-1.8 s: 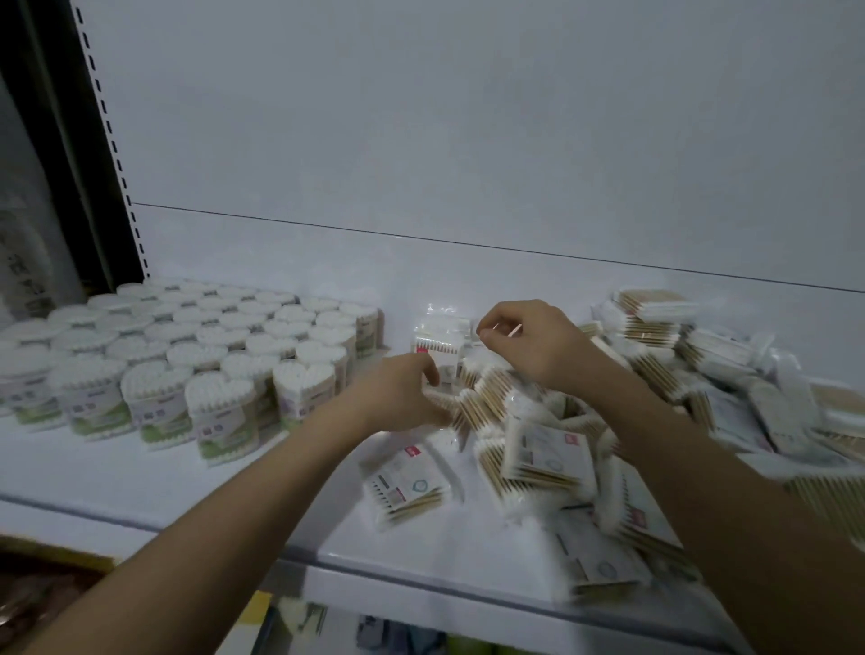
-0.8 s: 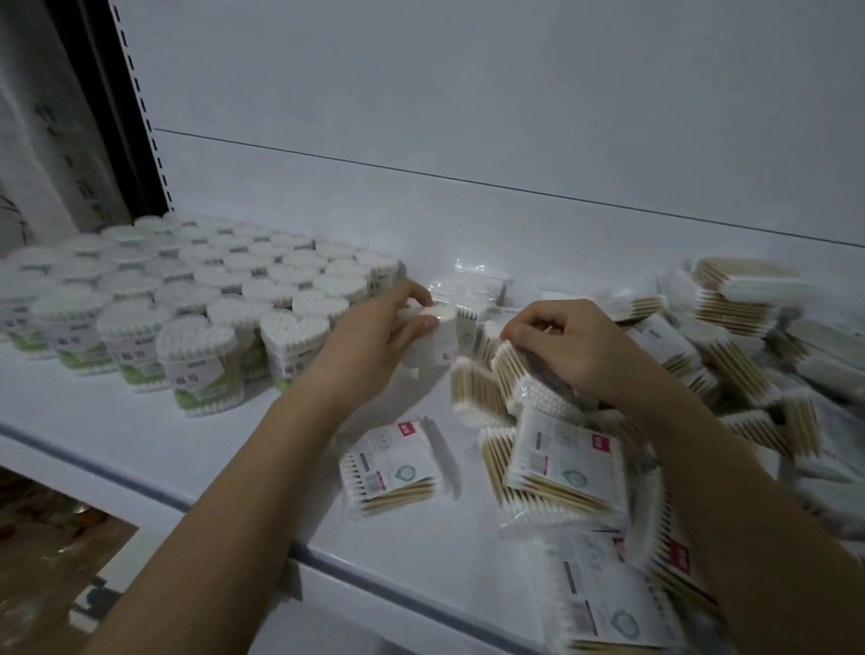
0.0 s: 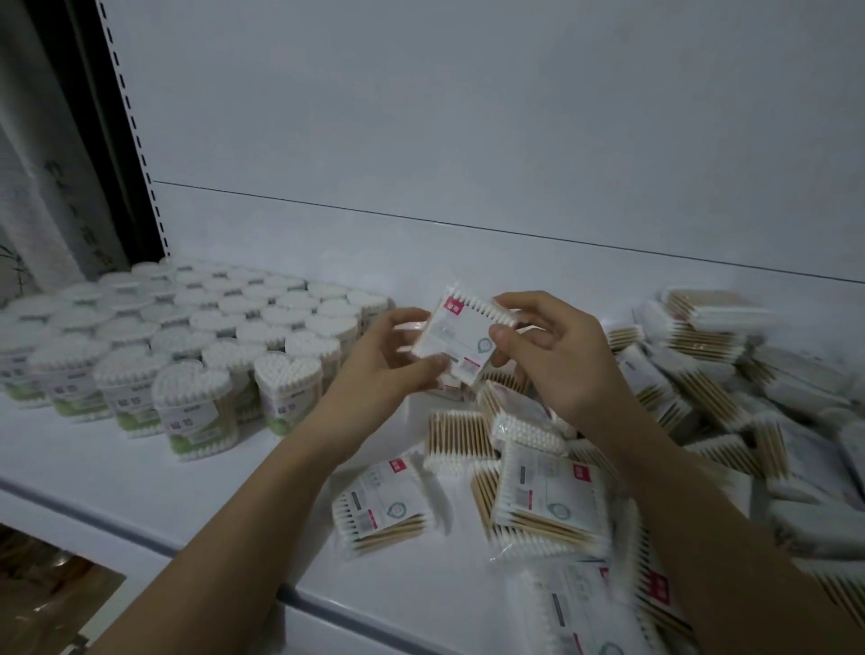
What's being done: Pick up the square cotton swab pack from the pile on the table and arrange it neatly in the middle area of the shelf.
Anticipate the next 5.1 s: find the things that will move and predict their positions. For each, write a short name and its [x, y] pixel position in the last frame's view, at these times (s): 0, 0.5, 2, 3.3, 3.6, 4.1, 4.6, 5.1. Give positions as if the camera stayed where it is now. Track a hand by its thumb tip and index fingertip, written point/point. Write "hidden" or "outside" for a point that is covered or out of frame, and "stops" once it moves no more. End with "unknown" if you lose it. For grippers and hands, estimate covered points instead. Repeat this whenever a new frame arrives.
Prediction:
square cotton swab pack: [462, 334] [421, 356] hidden [435, 381] [435, 381] [435, 381] hidden hidden
square cotton swab pack: [506, 377] [506, 377] [518, 367] [510, 314] [469, 296] [427, 329] [431, 385] [440, 378]
square cotton swab pack: [458, 439] [458, 439] [458, 439] [458, 439] [458, 439] [448, 436] [480, 435] [480, 435]
left hand: [442, 359]/[433, 320] [405, 349]/[397, 324] [501, 359]/[501, 331] [487, 320]/[479, 288] [448, 287]/[449, 260] [411, 310]/[427, 286] [421, 361]/[443, 344] [430, 396]/[440, 344]
right hand: [496, 326]/[495, 304] [510, 326]/[503, 315] [552, 348]/[548, 361] [523, 326]/[536, 302] [486, 351]/[503, 337] [418, 462]/[412, 423] [458, 465]/[448, 438] [458, 467]/[447, 438]

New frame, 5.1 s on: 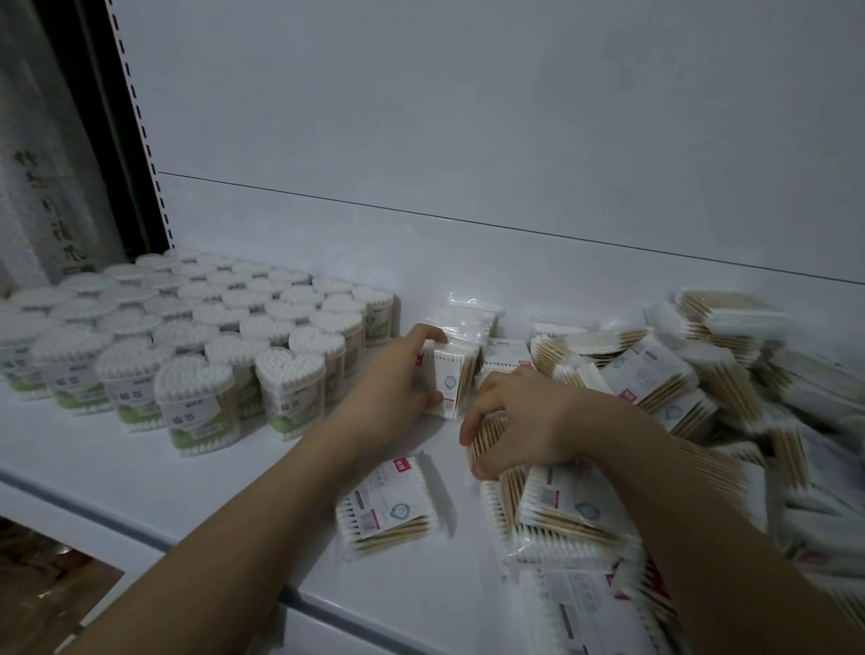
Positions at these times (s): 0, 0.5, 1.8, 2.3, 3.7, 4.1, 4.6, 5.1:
square cotton swab pack: [387, 502] [387, 502] [428, 372] [419, 394] [435, 402] stops
square cotton swab pack: [531, 418] [531, 418] [531, 418] [531, 418] [542, 418] [523, 332] [515, 306] [493, 309]
left hand: [435, 395]/[446, 343] [445, 396]/[428, 302] [422, 374]/[413, 331] [407, 391]/[385, 348] [487, 425]/[526, 386] [501, 337]/[515, 312] [479, 290]/[499, 261] [468, 305]/[459, 274]
right hand: [463, 469]/[452, 439] [456, 425]/[448, 405] [509, 340]/[512, 370] [521, 336]/[512, 361] [570, 337]/[565, 358] [572, 312]/[554, 332] [542, 305]/[515, 299] [511, 314]/[525, 293]

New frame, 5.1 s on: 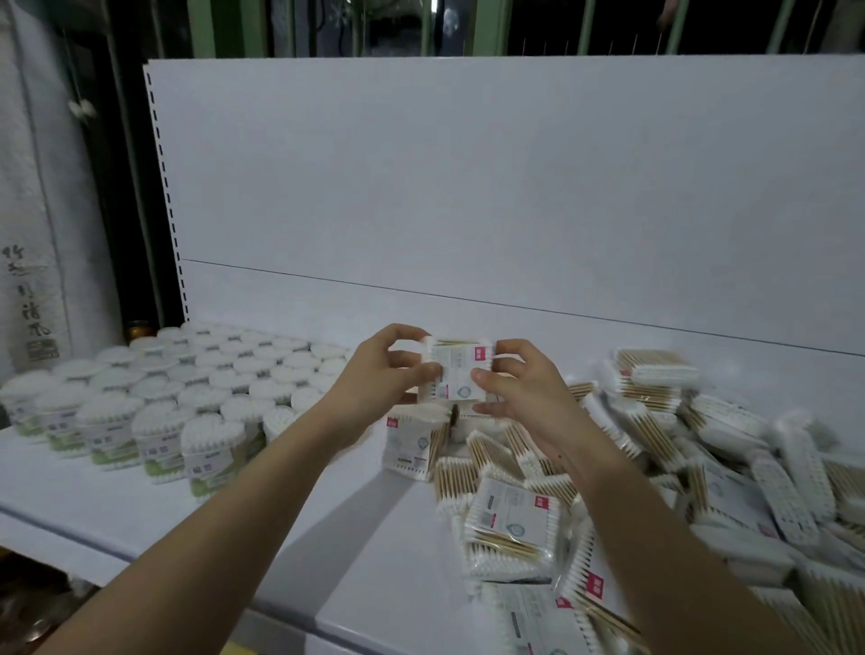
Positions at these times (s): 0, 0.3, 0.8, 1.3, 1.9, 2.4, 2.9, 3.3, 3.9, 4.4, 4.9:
square cotton swab pack: [457, 370] [441, 366] [401, 424] [407, 455] [407, 443] stops
square cotton swab pack: [514, 517] [514, 517] [514, 517] [514, 517] [514, 517] [514, 517] [514, 517] [514, 517] [522, 524] [540, 515] [512, 603]
heart-shaped cotton swab tub: [281, 423] [281, 423] [281, 423] [281, 423] [281, 448] [300, 439] stops
left hand: [436, 367]/[430, 343] [429, 375]/[416, 343] [381, 427]/[380, 410] [389, 457]/[386, 420] [472, 471]/[484, 449] [318, 548]/[328, 519] [305, 447]/[309, 412] [328, 419]/[341, 383] [518, 558]/[524, 497] [496, 555]/[510, 512] [510, 609]/[496, 508]
right hand: [472, 373]/[484, 356] [457, 367]/[464, 348] [472, 367]/[470, 381] [494, 416]/[494, 424] [540, 414]/[532, 421] [481, 454]/[463, 460] [313, 489]/[316, 452] [338, 452]/[341, 439] [618, 547]/[611, 549] [581, 513]/[561, 518] [523, 584]/[505, 534]

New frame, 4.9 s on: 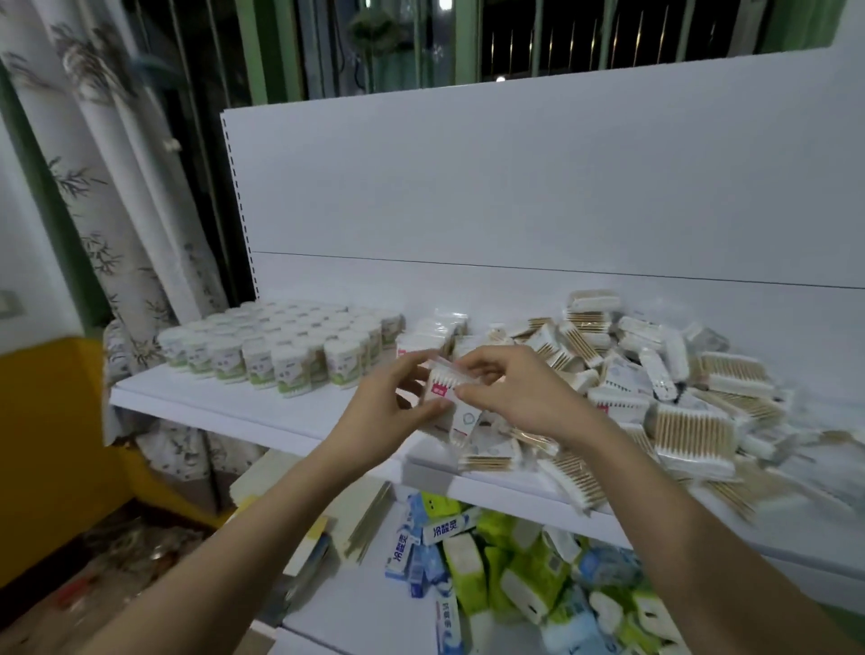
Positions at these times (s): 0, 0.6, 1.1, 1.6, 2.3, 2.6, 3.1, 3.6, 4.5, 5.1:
square cotton swab pack: [451, 398] [395, 389] [410, 372] [410, 373] [411, 374] [411, 374] [411, 374] [411, 374] hidden hidden
square cotton swab pack: [593, 300] [593, 300] [593, 300] [593, 300] [601, 304] [594, 266] [530, 270] [410, 350] [399, 378] [405, 377]
left hand: [448, 397]/[443, 353] [389, 387]/[381, 372] [403, 371]/[398, 344] [437, 349]/[442, 327] [601, 317]/[593, 291] [586, 265]/[584, 261] [520, 251]/[516, 243] [393, 347]/[389, 327] [381, 357]/[372, 327] [432, 310]/[437, 301]
right hand: [454, 385]/[449, 367] [474, 358]/[471, 364] [474, 373]/[469, 377] [491, 348]/[486, 355] [638, 295]/[628, 293] [641, 268]/[634, 265] [547, 263]/[543, 271] [444, 338]/[443, 341] [465, 374]/[463, 381] [481, 316]/[477, 317]

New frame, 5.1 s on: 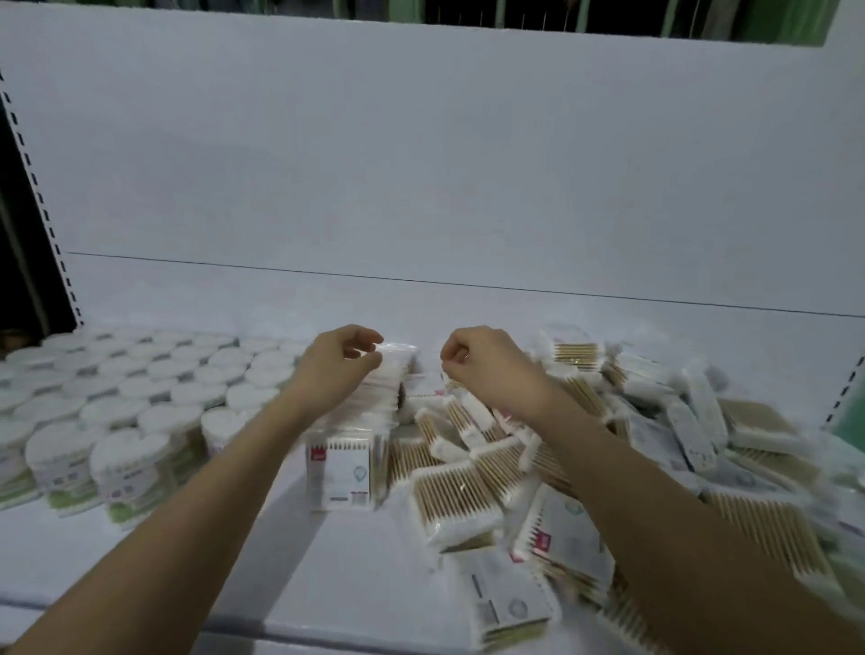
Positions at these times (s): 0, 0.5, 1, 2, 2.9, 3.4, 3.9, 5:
square cotton swab pack: [426, 388] [417, 389] [426, 344] [412, 352] [322, 476] [339, 494] stops
square cotton swab pack: hidden hidden [422, 403] hidden hidden hidden hidden [413, 388]
left hand: [379, 353]/[384, 340] [355, 333]/[366, 325] [340, 343]/[353, 336] [387, 350]/[393, 329] [303, 486]/[298, 463] [325, 493]/[309, 456] [329, 368]/[335, 371] [286, 419]/[261, 403]
right hand: [450, 360]/[443, 361] [408, 412]/[405, 374] [431, 332]/[433, 333] [438, 326]/[415, 297] [418, 424]/[418, 426] [448, 481]/[439, 487] [442, 379]/[430, 383] [420, 409]/[421, 393]

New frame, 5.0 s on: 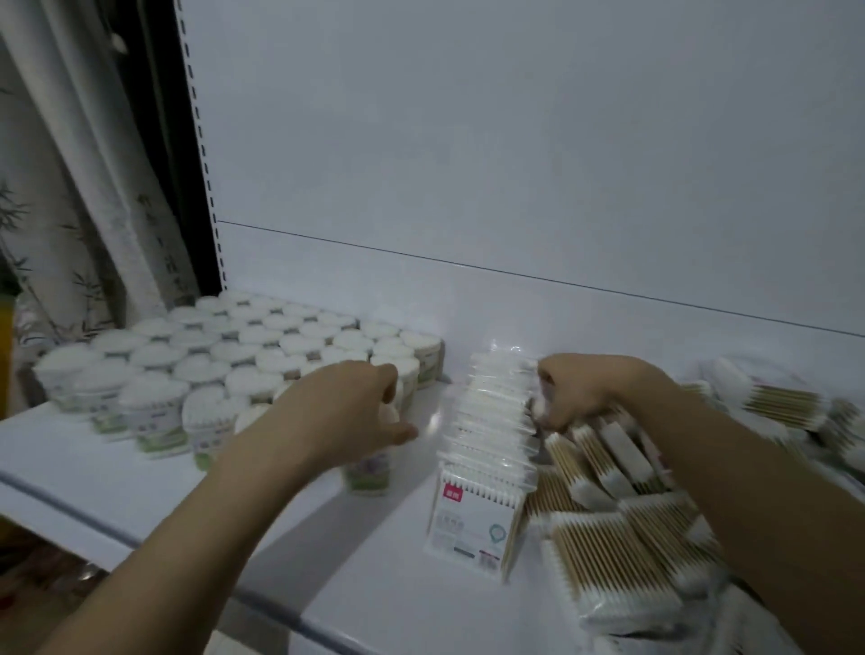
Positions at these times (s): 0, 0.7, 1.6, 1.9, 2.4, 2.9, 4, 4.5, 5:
square cotton swab pack: [543, 405] [585, 343] [538, 334] [577, 347] [567, 391] [553, 389] hidden [554, 400] [554, 400]
left hand: [416, 424]/[390, 400] [489, 311]/[495, 305] [529, 316]/[519, 287] [509, 334]/[513, 329] [490, 351]/[490, 342] [505, 369]/[479, 339] [634, 423]/[636, 409] outside/[776, 605] outside/[797, 586]
right hand: [551, 432]/[549, 412] [589, 316]/[585, 349] [538, 329]/[532, 305] [593, 339]/[592, 324] [575, 381]/[578, 366] [591, 368]/[576, 367] [673, 421]/[674, 428] outside outside

